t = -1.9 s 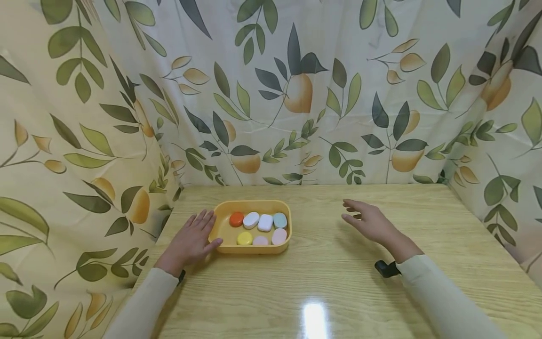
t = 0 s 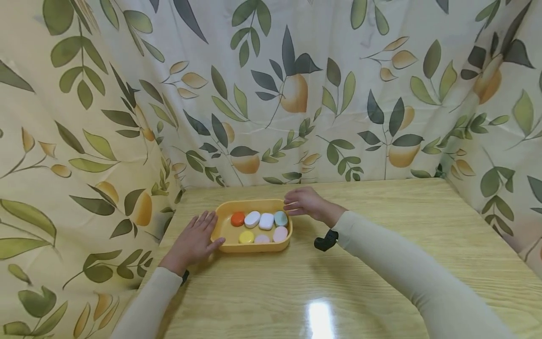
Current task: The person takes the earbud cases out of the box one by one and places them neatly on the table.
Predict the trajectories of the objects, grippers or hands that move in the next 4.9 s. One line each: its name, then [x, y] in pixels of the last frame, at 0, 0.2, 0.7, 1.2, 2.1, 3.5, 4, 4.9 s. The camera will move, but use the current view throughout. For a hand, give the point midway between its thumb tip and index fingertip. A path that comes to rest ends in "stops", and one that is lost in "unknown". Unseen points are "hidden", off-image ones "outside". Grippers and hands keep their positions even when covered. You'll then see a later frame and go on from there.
white oval earbud case: [252, 219] [252, 219] [252, 219] [252, 219] [252, 219] [240, 218] stops
right hand: [296, 196] [290, 197] [278, 204] [273, 205] [261, 210] [248, 219] stops

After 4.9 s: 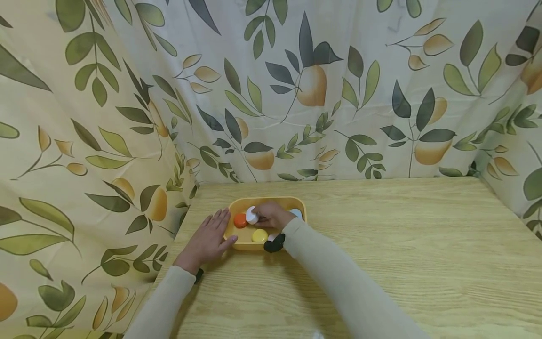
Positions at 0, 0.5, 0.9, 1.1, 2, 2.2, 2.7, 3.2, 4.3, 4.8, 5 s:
white oval earbud case: [252, 216] [252, 214] [253, 213] [254, 213] [261, 208] [263, 207] [270, 205] [282, 204] [304, 206] [314, 208] [318, 209]
right hand: [261, 213] [262, 211] [264, 209] [264, 208] [272, 205] [274, 203] [281, 202] [293, 200] [316, 203] [326, 205] [330, 206]

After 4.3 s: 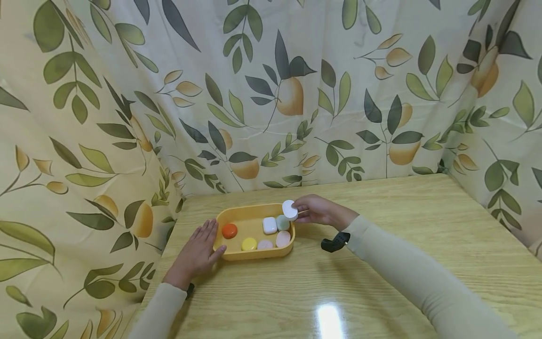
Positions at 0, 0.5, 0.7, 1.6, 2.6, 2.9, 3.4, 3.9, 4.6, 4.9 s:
white oval earbud case: [290, 210] [299, 211] [303, 212] [321, 212] [328, 214] [329, 215] stops
right hand: [301, 206] [310, 208] [315, 208] [332, 209] [338, 211] stops

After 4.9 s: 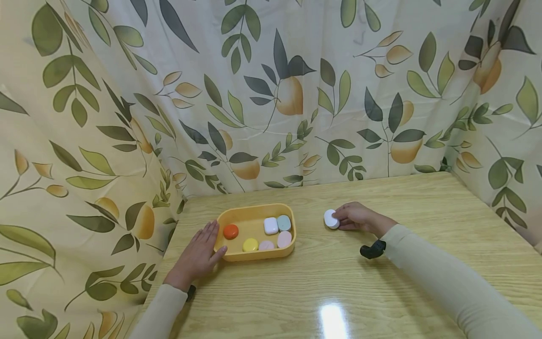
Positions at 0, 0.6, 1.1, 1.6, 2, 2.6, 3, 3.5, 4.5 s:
right hand: [341, 215] [341, 216] [344, 217] [344, 217] [344, 217] [345, 218] [346, 217] [345, 212] [324, 204]

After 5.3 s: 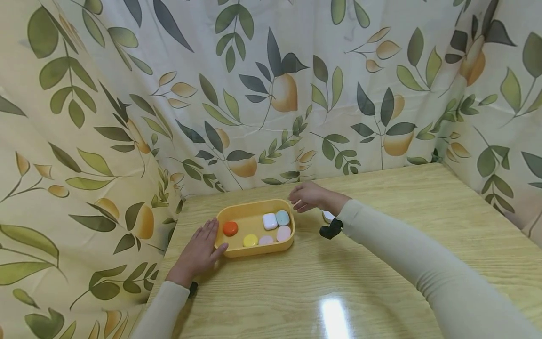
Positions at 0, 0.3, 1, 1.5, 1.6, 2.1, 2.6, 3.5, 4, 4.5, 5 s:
right hand: [299, 197] [291, 199] [278, 201] [270, 204] [268, 204] [260, 209] [255, 212] [252, 214] [248, 216] [248, 218] [242, 220]

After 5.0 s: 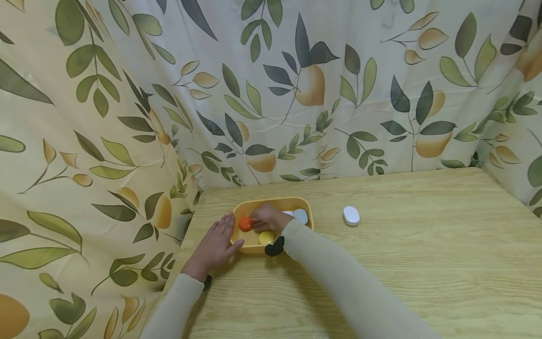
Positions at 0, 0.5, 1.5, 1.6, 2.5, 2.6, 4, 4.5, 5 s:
red-orange round earbud case: [246, 223] [245, 225] [246, 224] [247, 223] [252, 221] [252, 221] [258, 221] [262, 219] [269, 216]
right hand: [259, 217] [254, 220] [256, 219] [257, 218] [262, 218] [262, 217] [269, 217] [273, 215] [279, 213]

